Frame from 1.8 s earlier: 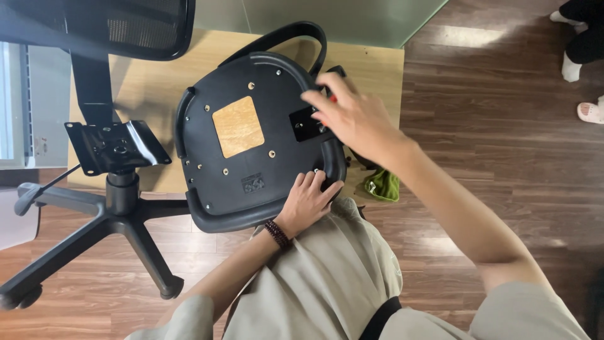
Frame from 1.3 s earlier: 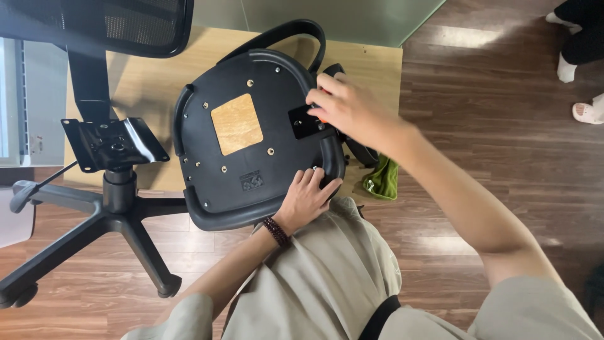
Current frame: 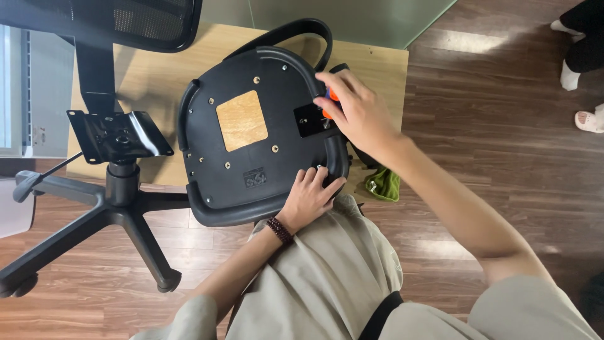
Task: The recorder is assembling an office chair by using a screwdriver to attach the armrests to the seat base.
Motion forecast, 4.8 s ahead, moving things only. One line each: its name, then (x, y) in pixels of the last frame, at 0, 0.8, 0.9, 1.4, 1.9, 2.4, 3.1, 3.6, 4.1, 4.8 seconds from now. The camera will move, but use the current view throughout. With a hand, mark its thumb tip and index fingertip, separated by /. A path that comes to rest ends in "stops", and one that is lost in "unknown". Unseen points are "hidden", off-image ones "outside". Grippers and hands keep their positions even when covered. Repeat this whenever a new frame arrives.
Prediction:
orange and blue screwdriver: (330, 102) (323, 112) (325, 108) (320, 109) (324, 118) (327, 109) (338, 112) (335, 105) (335, 113) (336, 105)
right hand: (318, 103)/(319, 78) (329, 118)/(309, 89) (335, 118)/(309, 103) (312, 121)/(310, 102) (326, 131)/(307, 110) (318, 124)/(321, 97) (337, 123)/(321, 95) (323, 119)/(329, 95) (339, 121)/(317, 97) (327, 116)/(330, 91)

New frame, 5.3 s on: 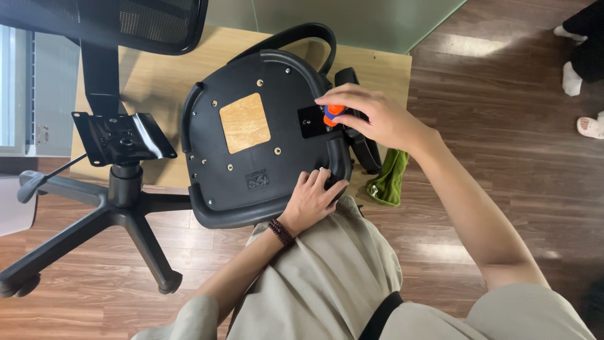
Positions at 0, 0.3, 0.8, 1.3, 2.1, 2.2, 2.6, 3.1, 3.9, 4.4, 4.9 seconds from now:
black chair seat with wooden square and attached armrest: (263, 139) (263, 140) (263, 141) (263, 141) (263, 140) (266, 141) (265, 142) (269, 140) (274, 146) (276, 143) (282, 140)
orange and blue screwdriver: (332, 114) (333, 112) (332, 117) (328, 114) (340, 115) (372, 100) (346, 109) (372, 127) (391, 140) (394, 138) (404, 137)
left hand: (334, 203)/(345, 179) (334, 202)/(345, 179) (335, 203)/(345, 179) (335, 202)/(346, 179) (334, 204)/(345, 180) (336, 206)/(347, 181) (263, 166)/(251, 150) (210, 156)/(192, 158) (188, 148)/(195, 150) (191, 133)/(196, 151) (193, 134)/(203, 156)
right hand: (335, 125)/(317, 103) (328, 127)/(324, 105) (326, 128)/(313, 96) (327, 125)/(306, 97) (337, 118)/(330, 87) (355, 104)/(358, 74) (326, 116)/(330, 92) (351, 130)/(357, 110) (365, 133)/(372, 113) (371, 129)/(380, 112) (384, 120)/(388, 107)

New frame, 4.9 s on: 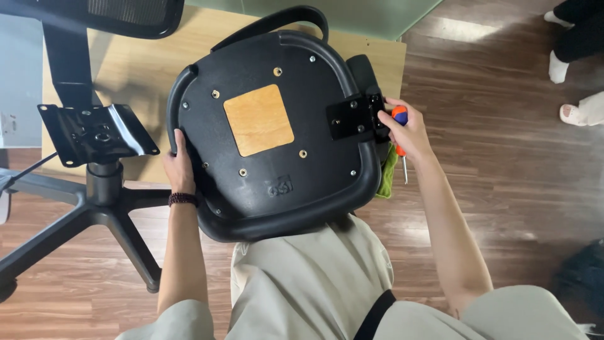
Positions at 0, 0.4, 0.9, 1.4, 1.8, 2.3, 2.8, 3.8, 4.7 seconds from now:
black chair seat with wooden square and attached armrest: (274, 136) (275, 135) (280, 135) (280, 130) (287, 121) (283, 126) (276, 130) stops
orange and blue screwdriver: (400, 132) (404, 130) (414, 125) (441, 110) (427, 126) (428, 133) (449, 90) (441, 88) (424, 83)
left hand: (178, 130)/(190, 152) (176, 135)/(181, 136) (178, 148)/(154, 140) (186, 136)/(170, 123) (188, 119)/(175, 106) (186, 119)/(175, 104) (184, 123)/(172, 108) stops
right hand: (380, 114)/(384, 101) (385, 112)/(387, 98) (392, 109)/(392, 97) (434, 87)/(437, 70) (412, 110)/(405, 96) (413, 124)/(403, 104) (472, 75)/(480, 64) (444, 79)/(468, 66) (435, 80)/(436, 40)

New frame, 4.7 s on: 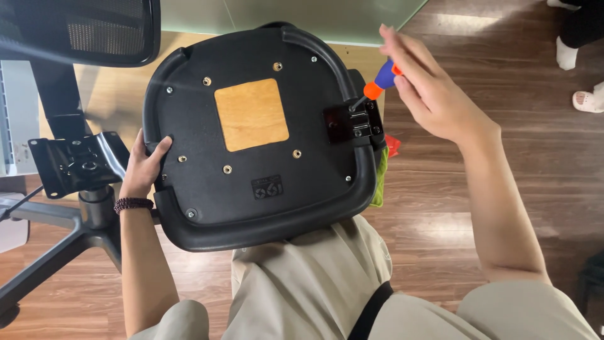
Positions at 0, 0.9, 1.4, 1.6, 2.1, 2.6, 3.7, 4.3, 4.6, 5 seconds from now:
orange and blue screwdriver: (380, 82) (380, 85) (389, 84) (399, 86) (413, 89) (413, 125) (443, 88) (414, 78) (419, 82) (413, 138)
left hand: (171, 138)/(160, 126) (171, 137)/(161, 124) (174, 136)/(162, 123) (172, 136)/(161, 122) (173, 134)/(161, 119) (176, 134)/(163, 119) (170, 131)/(157, 115) stops
right hand: (392, 78)/(384, 40) (381, 82)/(381, 55) (399, 86)/(396, 41) (407, 87)/(427, 38) (409, 86)/(441, 52) (394, 113)/(397, 109) (473, 68)/(465, 55) (437, 71)/(442, 52) (442, 76)/(449, 58) (416, 108)/(405, 116)

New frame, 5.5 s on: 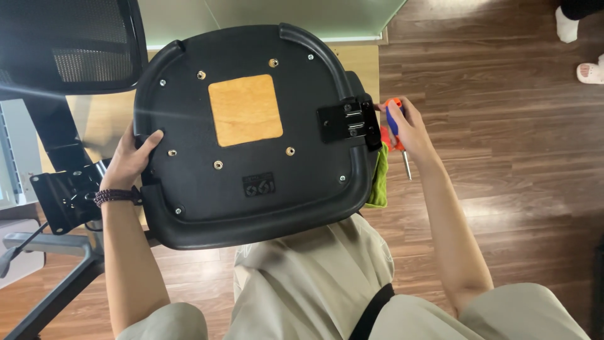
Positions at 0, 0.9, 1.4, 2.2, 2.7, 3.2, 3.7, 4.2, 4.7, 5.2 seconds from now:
orange and blue screwdriver: (397, 130) (400, 80) (394, 81) (378, 83) (371, 89) (377, 78) (379, 80) (378, 84) stops
left hand: (161, 132)/(146, 117) (163, 135)/(147, 122) (162, 136)/(146, 123) (161, 139)/(146, 126) (163, 139)/(149, 126) stops
right hand: (392, 102)/(384, 110) (416, 69)/(436, 50) (400, 72)/(426, 52) (392, 80)/(407, 42) (386, 87)/(385, 47) (381, 69)/(399, 38) (395, 76)/(402, 39) (386, 77)/(402, 54) (378, 88)/(383, 47) (377, 86)/(388, 56)

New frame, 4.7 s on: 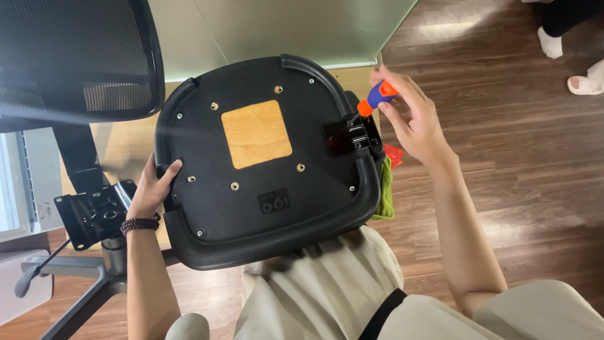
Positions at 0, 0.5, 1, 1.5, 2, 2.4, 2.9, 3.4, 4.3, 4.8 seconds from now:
black chair seat with wooden square and attached armrest: (267, 160) (267, 162) (267, 161) (260, 165) (259, 165) (258, 170) (260, 172) (260, 171) (260, 165) (275, 155)
orange and blue screwdriver: (373, 100) (376, 100) (375, 99) (367, 101) (369, 102) (369, 105) (369, 107) (371, 107) (365, 103) (376, 78)
left hand: (180, 162)/(167, 150) (180, 163)/(166, 152) (180, 164)/(165, 153) (175, 167)/(165, 156) (177, 167)/(163, 158) (175, 171)/(163, 160) (178, 171)/(163, 161) (178, 171)/(162, 162) (170, 172)/(156, 163) (181, 155)/(158, 152)
right hand: (379, 103)/(382, 67) (378, 101)/(387, 75) (373, 94)/(389, 70) (368, 102)/(375, 74) (368, 104)/(377, 79) (364, 108)/(374, 83) (366, 110)/(374, 85) (367, 110)/(379, 86) (366, 103)/(382, 81) (353, 72)/(360, 60)

